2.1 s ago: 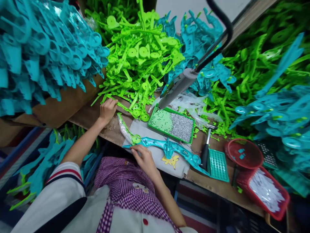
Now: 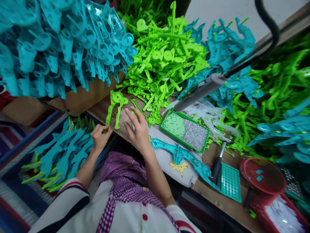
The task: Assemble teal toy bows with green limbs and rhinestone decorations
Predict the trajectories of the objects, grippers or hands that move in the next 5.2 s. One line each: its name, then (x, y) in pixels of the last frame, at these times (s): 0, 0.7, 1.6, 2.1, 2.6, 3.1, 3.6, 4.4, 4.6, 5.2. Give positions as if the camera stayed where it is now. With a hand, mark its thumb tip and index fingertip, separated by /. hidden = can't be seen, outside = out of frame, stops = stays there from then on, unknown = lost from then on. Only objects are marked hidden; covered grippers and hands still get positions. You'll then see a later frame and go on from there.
green bow limb cover: (111, 110) (132, 125) (139, 129) (140, 128) (142, 131) (141, 131) (141, 132) stops
gray electric screwdriver: (201, 91) (201, 91) (201, 91) (201, 91) (201, 91) (201, 91) (201, 91) (197, 104) (194, 107) (194, 109)
left hand: (109, 128)/(109, 130) (128, 114)/(128, 110) (135, 118)/(137, 114) (136, 118)/(137, 116) (139, 122)/(139, 118) (139, 123)/(138, 119) (139, 124)/(138, 118) (140, 127)/(139, 120) stops
right hand: (127, 127)/(124, 115) (145, 138)/(142, 136) (145, 135)/(144, 134) (146, 141)/(144, 135) (146, 151)/(145, 140) (146, 146)/(144, 141) (144, 145)/(144, 138) (179, 103)/(175, 102) (179, 104)/(172, 105) (183, 105)/(173, 105)

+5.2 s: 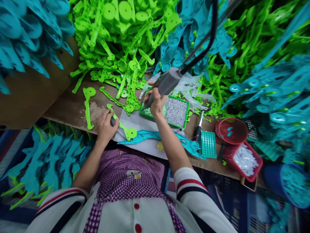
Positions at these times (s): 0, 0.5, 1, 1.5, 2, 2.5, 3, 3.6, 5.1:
green bow limb cover: (122, 126) (123, 128) (122, 127) (122, 126) (118, 121) (119, 121) (118, 121) (115, 117) hidden
gray electric screwdriver: (164, 85) (116, 71) (104, 75) (104, 75) (168, 88) (172, 87) (132, 103) (126, 106) (149, 115)
left hand: (117, 119)/(115, 112) (117, 119)/(116, 113) (118, 119)/(116, 113) (117, 118)/(115, 112) (131, 144)/(131, 132) (129, 141)/(131, 131) stops
right hand: (153, 83)/(145, 85) (101, 74)/(103, 80) (89, 80)/(98, 88) (91, 80)/(97, 86) (154, 90)/(148, 91) (159, 88)/(151, 90) (110, 111)/(113, 111) (111, 111)/(118, 113) (126, 128)/(125, 123)

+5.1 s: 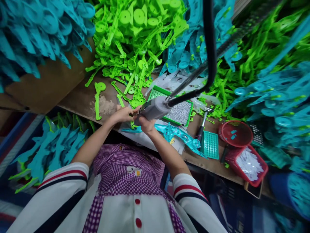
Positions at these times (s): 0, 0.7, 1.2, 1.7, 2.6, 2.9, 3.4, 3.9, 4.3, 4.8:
teal toy bow body: (168, 131) (169, 135) (157, 130) (150, 129) (160, 130) (162, 132) (163, 130) (153, 126) (164, 128) (155, 126)
green bow limb cover: hidden (122, 110) (119, 107) (106, 105) (108, 108) stops
gray electric screwdriver: (154, 109) (166, 111) (172, 113) (149, 86) (169, 33) stops
right hand: (133, 117)/(131, 114) (146, 114)/(142, 112) (154, 117)/(156, 119) (148, 100)/(149, 94) (180, 129)/(176, 127) (195, 140)/(191, 137) (191, 143)/(186, 140) (218, 117)/(204, 113) (184, 144)/(180, 141) (207, 124)/(202, 123)

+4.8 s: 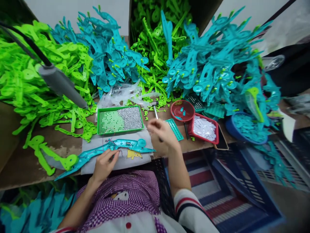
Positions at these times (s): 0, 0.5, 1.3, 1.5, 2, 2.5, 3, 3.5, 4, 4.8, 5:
teal toy bow body: (111, 146) (112, 145) (110, 146) (110, 146) (110, 146) (110, 146) (111, 146) (105, 150) (106, 151) (107, 153) (109, 152)
green bow limb base half: hidden hidden (162, 103) (164, 103) (167, 102) (159, 132) (149, 132) (144, 130) (145, 132) (146, 137) (146, 137)
left hand: (119, 152)/(121, 151) (125, 153)/(127, 151) (132, 151)/(135, 149) (132, 152)/(135, 149) (135, 154)/(138, 152) (130, 155)/(133, 154) (135, 148)/(136, 148) (130, 153)/(132, 153) (130, 154)/(132, 153) (128, 153)/(131, 152) (122, 151)/(124, 134)
right hand: (145, 121)/(144, 121) (163, 105)/(158, 100) (164, 107)/(166, 99) (165, 105)/(167, 100) (171, 103)/(169, 108) (166, 145)/(161, 146) (146, 142)/(146, 141) (135, 149)/(133, 140) (137, 149)/(134, 141) (147, 150)/(147, 156) (144, 147)/(143, 152)

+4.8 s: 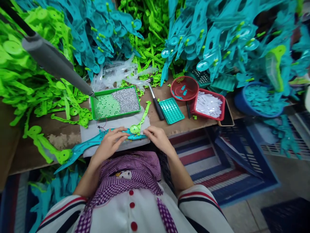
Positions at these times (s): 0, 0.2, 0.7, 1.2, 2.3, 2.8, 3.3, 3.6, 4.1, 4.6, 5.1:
left hand: (124, 137)/(128, 135) (115, 134)/(117, 117) (139, 134)/(141, 134) (138, 132)/(140, 132) (142, 129)/(141, 131) (142, 128)/(141, 130) (143, 134)/(145, 126) (143, 136)/(146, 130) stops
right hand: (143, 132)/(144, 138) (140, 129)/(140, 135) (144, 133)/(145, 133) (143, 135)/(141, 134) (143, 131)/(142, 131) (144, 129)/(143, 130) (149, 112)/(148, 113) (151, 117)/(149, 118) (151, 116)/(150, 119) (151, 118)/(151, 119) (151, 117)/(149, 116)

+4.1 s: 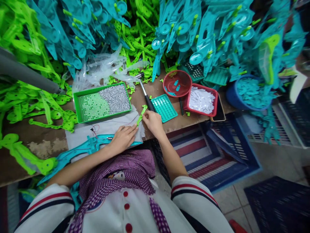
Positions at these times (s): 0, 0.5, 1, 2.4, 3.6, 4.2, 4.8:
left hand: (134, 136)/(139, 129) (134, 136)/(138, 129) (134, 136)/(139, 129) (137, 127)/(141, 123) (135, 126)/(132, 129) stops
right hand: (143, 115)/(142, 117) (143, 116)/(143, 118) (143, 115)/(141, 115) (143, 116)/(142, 118) (143, 116)/(142, 117) (143, 116)/(142, 116) (142, 125)/(137, 123)

